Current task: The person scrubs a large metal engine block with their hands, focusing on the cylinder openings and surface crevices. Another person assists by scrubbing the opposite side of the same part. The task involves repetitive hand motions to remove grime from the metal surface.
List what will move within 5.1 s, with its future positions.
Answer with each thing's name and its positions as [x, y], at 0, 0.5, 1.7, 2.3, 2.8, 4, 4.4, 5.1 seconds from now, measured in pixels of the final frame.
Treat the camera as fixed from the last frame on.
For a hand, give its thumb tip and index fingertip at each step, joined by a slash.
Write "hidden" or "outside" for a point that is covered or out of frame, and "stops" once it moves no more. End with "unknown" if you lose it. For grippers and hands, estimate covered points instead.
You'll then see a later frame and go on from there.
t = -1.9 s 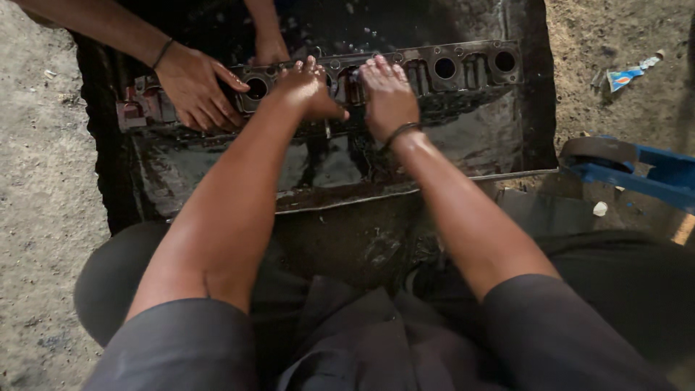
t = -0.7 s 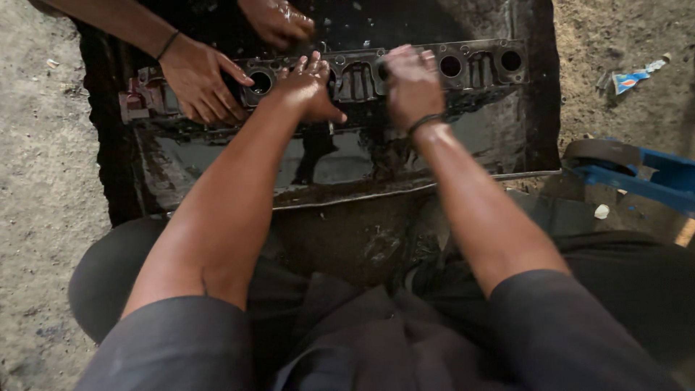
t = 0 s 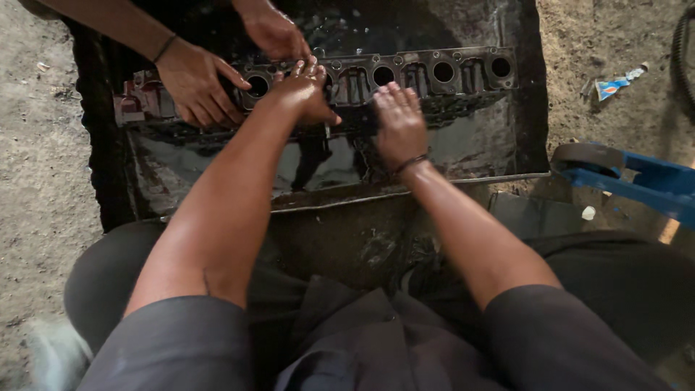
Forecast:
small dark piece of sandpaper: [378, 103] [372, 103] [372, 85] [374, 101] [373, 93] [380, 101] stops
left hand: [335, 126]/[321, 65] [335, 130]/[321, 67] [332, 122]/[320, 61] [330, 127]/[315, 62] [333, 130]/[316, 69] [335, 118]/[317, 64] [315, 100]/[310, 85] [319, 99]/[313, 91]
right hand: [388, 116]/[378, 91] [379, 115]/[371, 92] [368, 106]/[368, 80] [376, 117]/[373, 88] [376, 109]/[373, 82] [388, 112]/[383, 86] stops

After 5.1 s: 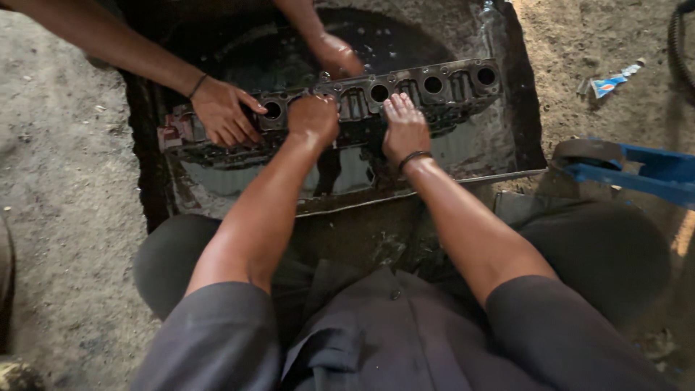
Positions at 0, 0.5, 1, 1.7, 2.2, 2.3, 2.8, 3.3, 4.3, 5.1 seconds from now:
small dark piece of sandpaper: [389, 111] [384, 111] [391, 105] [375, 115] [388, 107] [383, 109] [380, 106] [383, 113] [385, 113] [378, 95]
left hand: [332, 116]/[327, 110] [330, 137]/[315, 101] [329, 141]/[317, 105] [332, 140]/[326, 133] [332, 140]/[322, 129] [333, 138]/[323, 129] [330, 136]/[322, 128] [333, 135]/[324, 125] [329, 129]/[310, 83] [330, 130]/[313, 84]
right hand: [393, 124]/[389, 100] [385, 121]/[381, 102] [393, 117]/[388, 102] [386, 122]/[381, 103] [391, 118]/[387, 96] [386, 120]/[382, 99] [385, 121]/[380, 101] [387, 125]/[386, 104] [384, 124]/[387, 98] [374, 104]/[381, 77]

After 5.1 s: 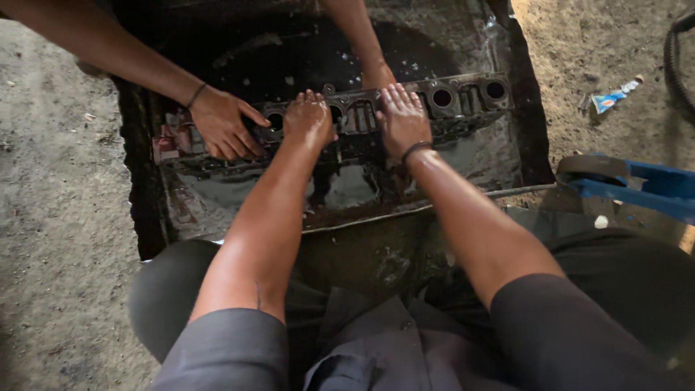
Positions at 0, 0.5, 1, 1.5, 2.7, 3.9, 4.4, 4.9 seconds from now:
small dark piece of sandpaper: [383, 104] [386, 93] [367, 98] [366, 99] [372, 96] [362, 98] [379, 95] [386, 100]
right hand: [380, 112]/[387, 86] [371, 102]/[388, 76] [357, 115]/[373, 78] [353, 121]/[367, 81] [366, 108]/[375, 79] [365, 130]/[362, 86] [385, 126]/[380, 83] [386, 133]/[390, 87]

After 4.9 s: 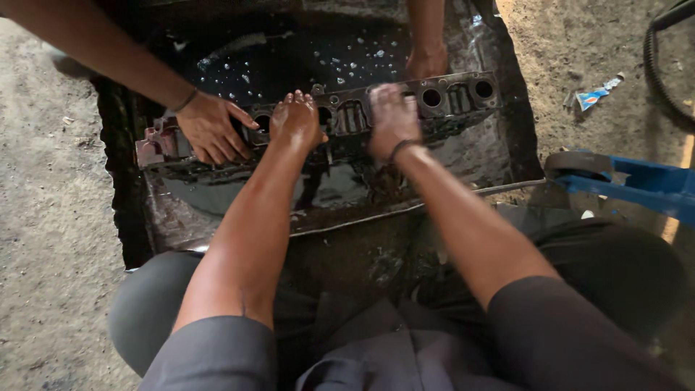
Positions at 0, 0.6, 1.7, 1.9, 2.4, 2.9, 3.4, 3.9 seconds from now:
small dark piece of sandpaper: [375, 100] [381, 109] [363, 127] [358, 112] [355, 115] [352, 118] [352, 111] [361, 92]
right hand: [376, 134]/[379, 87] [386, 135]/[380, 96] [356, 151]/[365, 111] [348, 138]/[360, 97] [353, 150]/[358, 103] [355, 150]/[355, 104] [356, 140]/[354, 93] [366, 122]/[357, 75]

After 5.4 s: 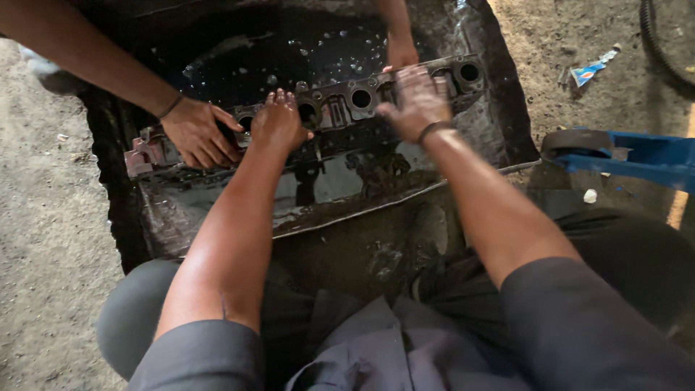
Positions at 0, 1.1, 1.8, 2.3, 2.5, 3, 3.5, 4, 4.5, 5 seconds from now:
small dark piece of sandpaper: [402, 85] [406, 102] [396, 93] [387, 100] [388, 99] [389, 107] [388, 112] [390, 101] stops
left hand: [311, 136]/[287, 90] [325, 129]/[296, 95] stops
right hand: [379, 104]/[407, 65] [402, 115]/[405, 92] [391, 95]/[398, 88] [386, 113]/[389, 108] [389, 109]/[397, 104] [383, 118]/[395, 115] [384, 111]/[390, 101] [390, 110]/[400, 103] [384, 101]/[391, 93] [387, 106]/[392, 96]

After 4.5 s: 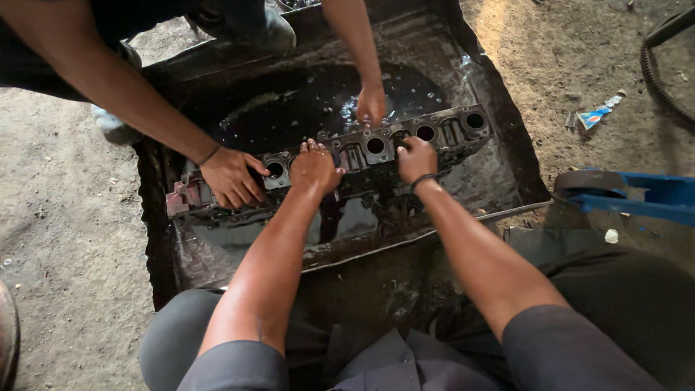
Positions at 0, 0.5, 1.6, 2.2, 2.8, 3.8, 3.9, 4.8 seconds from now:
small dark piece of sandpaper: [402, 143] [401, 142] [406, 131] [407, 131] [404, 134] [401, 137] [403, 135] [410, 132]
right hand: [397, 144]/[404, 137] [401, 149]/[405, 139] [406, 139]/[411, 139] [408, 142]/[412, 141] [406, 139]/[415, 138] [409, 145]/[402, 142] [409, 139]/[407, 139] [410, 135]/[407, 130]

